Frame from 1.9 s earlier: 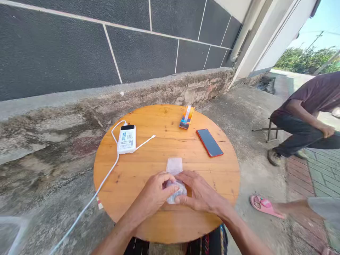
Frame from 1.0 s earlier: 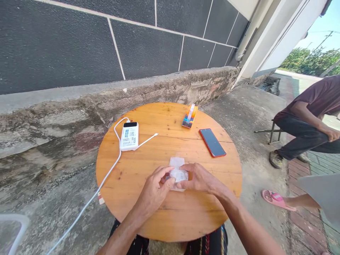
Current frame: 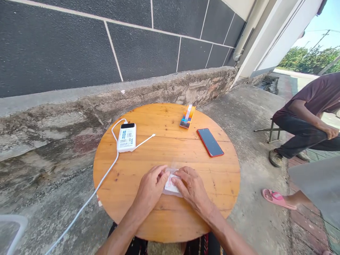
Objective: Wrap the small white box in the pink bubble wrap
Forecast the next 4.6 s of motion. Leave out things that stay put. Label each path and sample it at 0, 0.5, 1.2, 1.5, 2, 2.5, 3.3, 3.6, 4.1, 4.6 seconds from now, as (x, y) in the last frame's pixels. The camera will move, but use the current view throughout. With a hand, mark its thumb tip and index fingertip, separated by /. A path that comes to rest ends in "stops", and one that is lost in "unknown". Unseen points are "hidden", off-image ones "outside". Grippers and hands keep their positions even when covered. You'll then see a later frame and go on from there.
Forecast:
pink bubble wrap sheet: (173, 182) (171, 185) (171, 186) (171, 185) (173, 190) (169, 186) (170, 190) (173, 181) (174, 181) (174, 184)
left hand: (167, 172)/(170, 170) (168, 192)/(173, 188) (168, 192)/(174, 188) (169, 192)/(174, 188) (169, 192)/(173, 189) (169, 193)/(169, 186) (160, 200)/(157, 174) (166, 187)/(164, 168) (168, 186)/(170, 171) (163, 192)/(158, 176)
right hand: (174, 178)/(172, 177) (180, 162)/(176, 165) (164, 167)/(163, 164) (171, 165)/(165, 163) (173, 176)/(166, 171) (184, 203)/(167, 189) (179, 208)/(184, 186) (181, 190)/(181, 176) (180, 192)/(183, 172) (278, 162)/(287, 154)

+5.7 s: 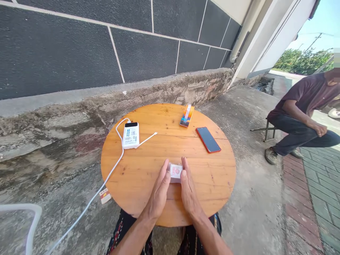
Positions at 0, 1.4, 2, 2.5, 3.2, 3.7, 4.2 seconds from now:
left hand: (167, 171)/(167, 160) (161, 193)/(160, 179) (161, 195)/(162, 180) (162, 174)/(163, 163) (170, 169)/(171, 164) (167, 172)/(168, 165) (169, 175)/(170, 165)
right hand: (184, 172)/(185, 159) (193, 189)/(195, 177) (192, 190)/(193, 177) (191, 189)/(194, 176) (181, 180)/(183, 164) (181, 188)/(184, 167) (180, 187)/(185, 167)

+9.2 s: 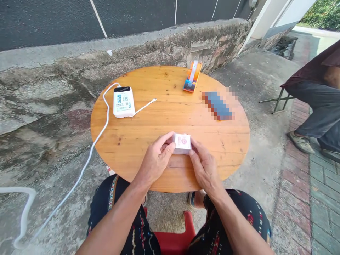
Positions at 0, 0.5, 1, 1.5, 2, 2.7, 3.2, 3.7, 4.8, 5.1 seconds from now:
small white box: (183, 143) (183, 144) (183, 145) (183, 147) (183, 146) (183, 150) stops
left hand: (174, 143)/(175, 133) (174, 149)/(173, 133) (172, 148)/(171, 133) (174, 147)/(174, 138) (173, 148)/(175, 138) (173, 153)/(175, 135) (171, 156)/(177, 142) (171, 158)/(179, 148) (174, 158)/(182, 147) (177, 157)/(182, 147)
right hand: (190, 151)/(187, 137) (195, 153)/(195, 139) (199, 152)/(196, 146) (193, 144)/(190, 141) (187, 140)/(185, 141) (187, 130)/(186, 135) (192, 117)/(191, 121) (192, 108)/(190, 112) (195, 96)/(190, 100) (188, 120)/(191, 124)

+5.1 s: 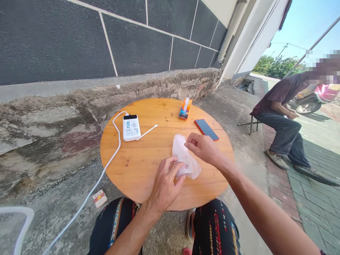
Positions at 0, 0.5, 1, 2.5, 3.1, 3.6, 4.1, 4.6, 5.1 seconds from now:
small white box: (184, 169) (184, 169) (184, 169) (184, 169) (184, 169) (184, 169) (184, 169) (184, 169) (217, 158)
pink bubble wrap sheet: (185, 157) (189, 157) (189, 161) (182, 156) (180, 159) (183, 170) (176, 171) stops
left hand: (181, 174)/(185, 165) (176, 169)/(178, 169) (167, 164)/(164, 154) (164, 159)/(164, 151) (167, 161)/(166, 146) (159, 167)/(166, 160) (152, 182)/(165, 168) (156, 179)/(163, 168) (157, 176)/(162, 166)
right hand: (188, 143)/(190, 145) (197, 151)/(199, 157) (209, 155)/(207, 158) (199, 148)/(196, 145) (190, 165)/(186, 155) (205, 234)/(196, 225) (199, 180)/(195, 168) (204, 183)/(200, 175) (215, 163)/(216, 152)

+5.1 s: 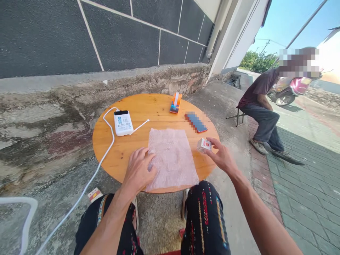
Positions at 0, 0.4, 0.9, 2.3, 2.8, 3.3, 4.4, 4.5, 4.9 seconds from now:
left hand: (152, 166)/(156, 156) (155, 163)/(160, 154) (157, 168)/(162, 161) (155, 168)/(161, 160) (154, 167)/(161, 159) (155, 168)/(161, 160) (160, 177)/(165, 173) stops
right hand: (203, 150)/(204, 140) (199, 153)/(196, 147) (188, 161)/(184, 159) (166, 143)/(164, 142) (157, 130)/(156, 129) (185, 149)/(183, 143) (190, 152)/(187, 144) (204, 150)/(202, 141) (210, 153)/(209, 143)

